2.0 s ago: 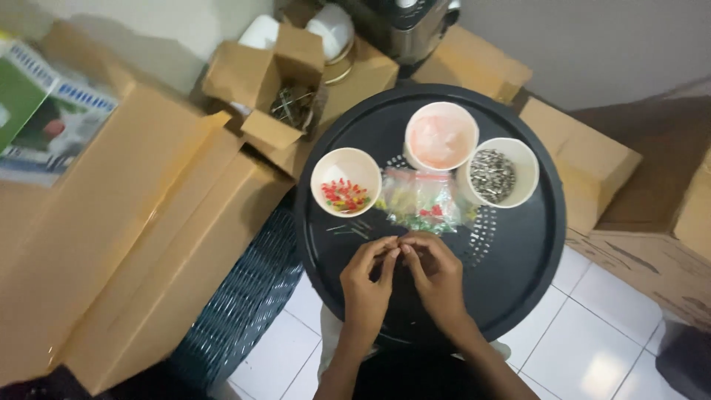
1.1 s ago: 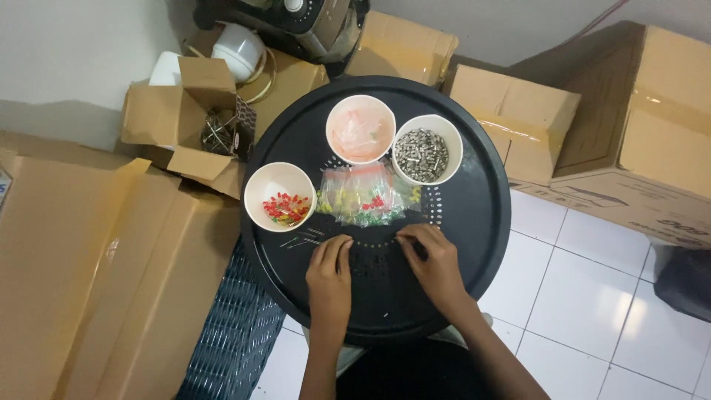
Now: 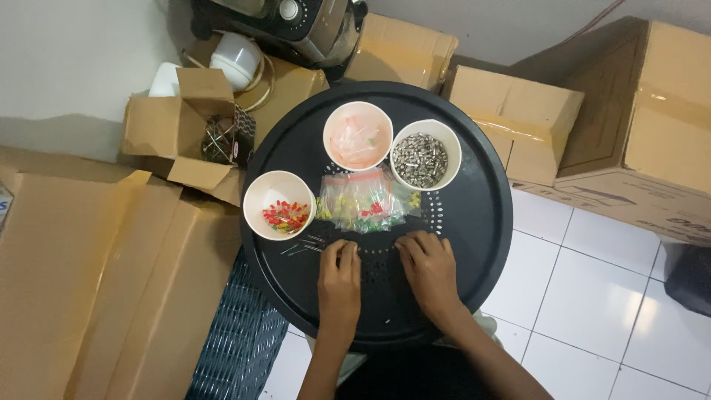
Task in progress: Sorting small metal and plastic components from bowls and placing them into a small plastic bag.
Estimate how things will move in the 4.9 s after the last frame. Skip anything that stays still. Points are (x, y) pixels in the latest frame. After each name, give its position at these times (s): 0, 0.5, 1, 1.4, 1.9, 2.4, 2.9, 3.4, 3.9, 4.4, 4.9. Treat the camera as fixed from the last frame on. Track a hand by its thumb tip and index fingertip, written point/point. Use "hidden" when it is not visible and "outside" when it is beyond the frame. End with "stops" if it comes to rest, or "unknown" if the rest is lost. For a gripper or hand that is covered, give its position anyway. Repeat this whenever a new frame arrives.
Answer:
small clear zip bag: hidden hidden hidden (347, 128) (357, 121) (366, 141) (369, 192) (365, 213) (373, 216) (385, 227) (382, 236)
left hand: (354, 254)/(354, 243) (353, 253)/(349, 239) (337, 131)/(342, 114) (333, 123)/(342, 109) (357, 125)/(354, 116) (355, 146)/(354, 144) (365, 197)/(362, 175) (354, 214)/(356, 195) (364, 218)/(362, 198) (384, 226)/(379, 214) (365, 227)/(380, 214)
right hand: (401, 245)/(398, 243) (402, 245)/(401, 234) (366, 145)/(360, 140) (358, 156)/(355, 149) (369, 123)/(364, 123) (381, 125)/(375, 135) (380, 185)/(384, 183) (380, 213)/(371, 204) (381, 213)/(374, 205) (384, 228)/(391, 219) (391, 251)/(382, 232)

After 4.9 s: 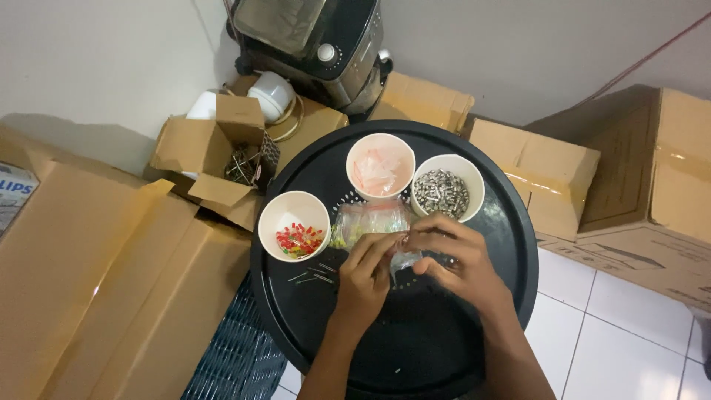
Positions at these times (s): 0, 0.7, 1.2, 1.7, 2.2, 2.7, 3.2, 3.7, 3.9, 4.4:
left hand: (385, 248)/(403, 233) (411, 267)/(403, 235) (409, 269)/(403, 241) (407, 268)/(399, 236) (403, 267)/(397, 236) (406, 267)/(400, 236) (401, 265)/(393, 230) (401, 269)/(395, 237) stops
right hand: (415, 268)/(404, 251) (409, 260)/(415, 259) (402, 266)/(408, 271) (430, 273)/(423, 277) (411, 266)/(410, 261) (411, 252)/(411, 237) (417, 286)/(407, 279) (409, 274)/(396, 269) (415, 248)/(412, 242) (402, 253)/(398, 248)

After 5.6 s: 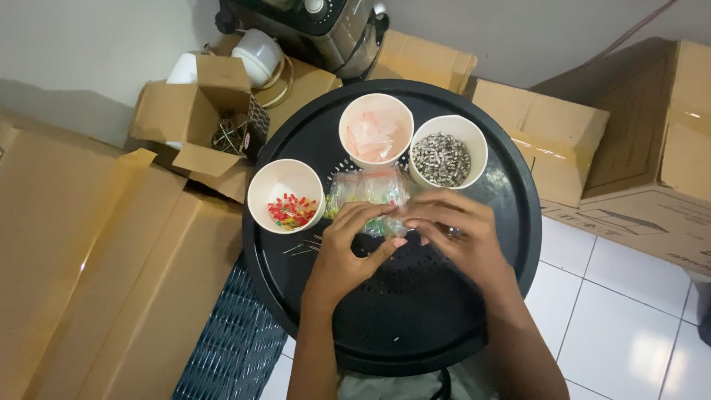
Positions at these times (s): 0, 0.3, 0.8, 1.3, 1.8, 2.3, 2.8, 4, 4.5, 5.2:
right hand: (405, 219)/(400, 214) (411, 246)/(399, 240) (420, 219)/(414, 209) (410, 218)/(406, 211) (390, 263)/(392, 257) (397, 248)/(394, 240) (398, 221)/(391, 218) (423, 213)/(425, 197) (412, 212)/(410, 209) (379, 259)/(392, 263)

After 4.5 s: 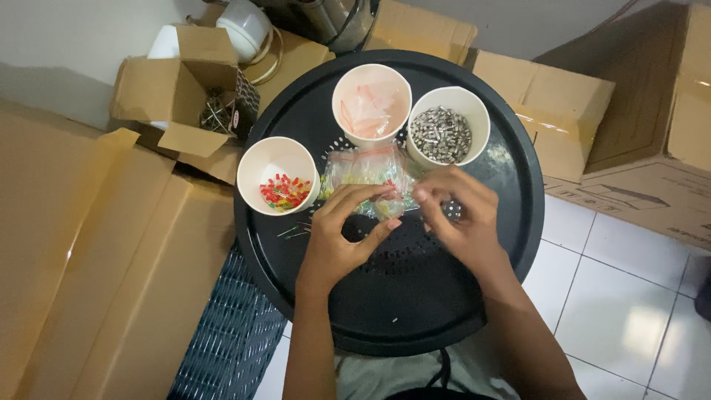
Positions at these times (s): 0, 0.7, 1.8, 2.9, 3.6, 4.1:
right hand: (415, 190)/(413, 187) (380, 241)/(393, 245) (423, 197)/(438, 180) (388, 196)/(389, 193) (412, 201)/(400, 189) (404, 197)/(404, 194)

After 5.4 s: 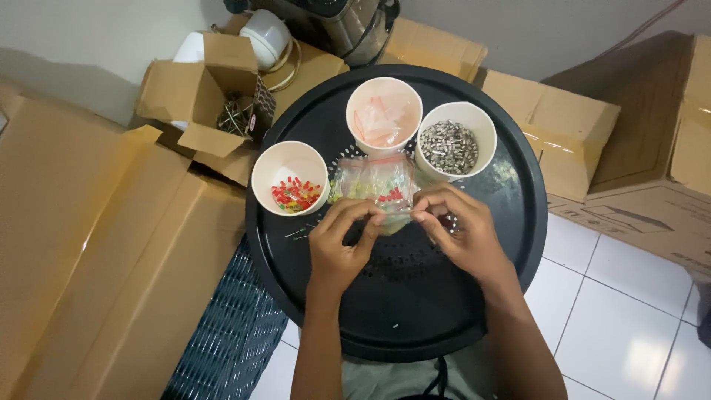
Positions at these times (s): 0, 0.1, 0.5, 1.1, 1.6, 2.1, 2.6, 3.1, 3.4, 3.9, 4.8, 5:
small clear zip bag: (394, 219) (395, 219) (396, 219) (399, 242) (403, 247) (399, 223) (371, 165) (359, 163) (336, 155) (322, 164) hidden hidden
paper cup of red and yellow LEDs: (290, 179) (290, 179) (290, 179) (290, 179) (290, 179) (290, 179) (290, 179) (290, 179) (290, 179) (290, 179) (315, 169) (315, 173)
left hand: (381, 212)/(382, 214) (382, 211)/(382, 214) (390, 216)/(390, 218) (381, 222)/(380, 222) (392, 264)/(392, 246) (390, 237)/(394, 221) (363, 175)/(358, 151) (355, 179)/(355, 153) (302, 199)/(307, 175) (258, 234)/(247, 208) (320, 227)/(310, 210) (317, 234)/(316, 217)
right hand: (414, 210)/(414, 210) (416, 212)/(414, 214) (401, 218)/(400, 219) (412, 237)/(407, 242) (419, 250)/(418, 263) (411, 242)/(415, 230) (384, 183)/(380, 170) (378, 188)/(373, 162) (343, 186)/(340, 181) (305, 202)/(299, 193) (336, 188)/(323, 139) (337, 191)/(322, 143)

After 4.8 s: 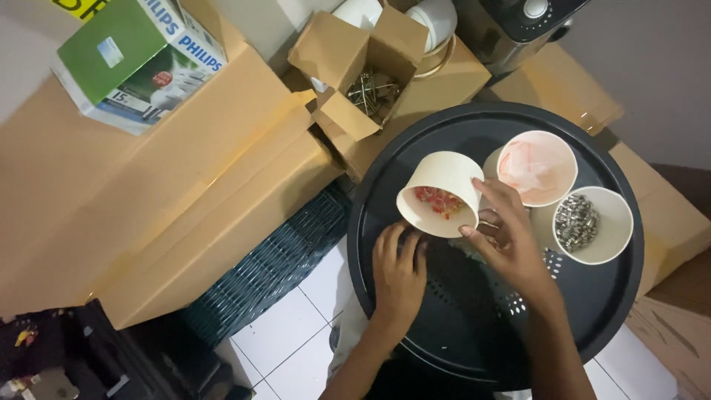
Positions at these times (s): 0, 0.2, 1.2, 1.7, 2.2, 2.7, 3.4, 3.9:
paper cup of red and yellow LEDs: (441, 194) (440, 198) (447, 199) (443, 199) (442, 198) (439, 206) (430, 218) (430, 221)
left hand: (422, 246)/(421, 230) (415, 251)/(422, 237) (401, 252)/(411, 225) (424, 262)/(424, 252) (423, 256)/(422, 249) (388, 248)/(390, 224) (377, 259)/(384, 225) (381, 263)/(384, 225)
right hand: (467, 231)/(477, 183) (467, 234)/(475, 187) (474, 242)/(485, 194) (472, 237)/(482, 190) (471, 236)/(481, 191) (467, 246)/(474, 201) (458, 260)/(461, 219) (459, 262)/(458, 225)

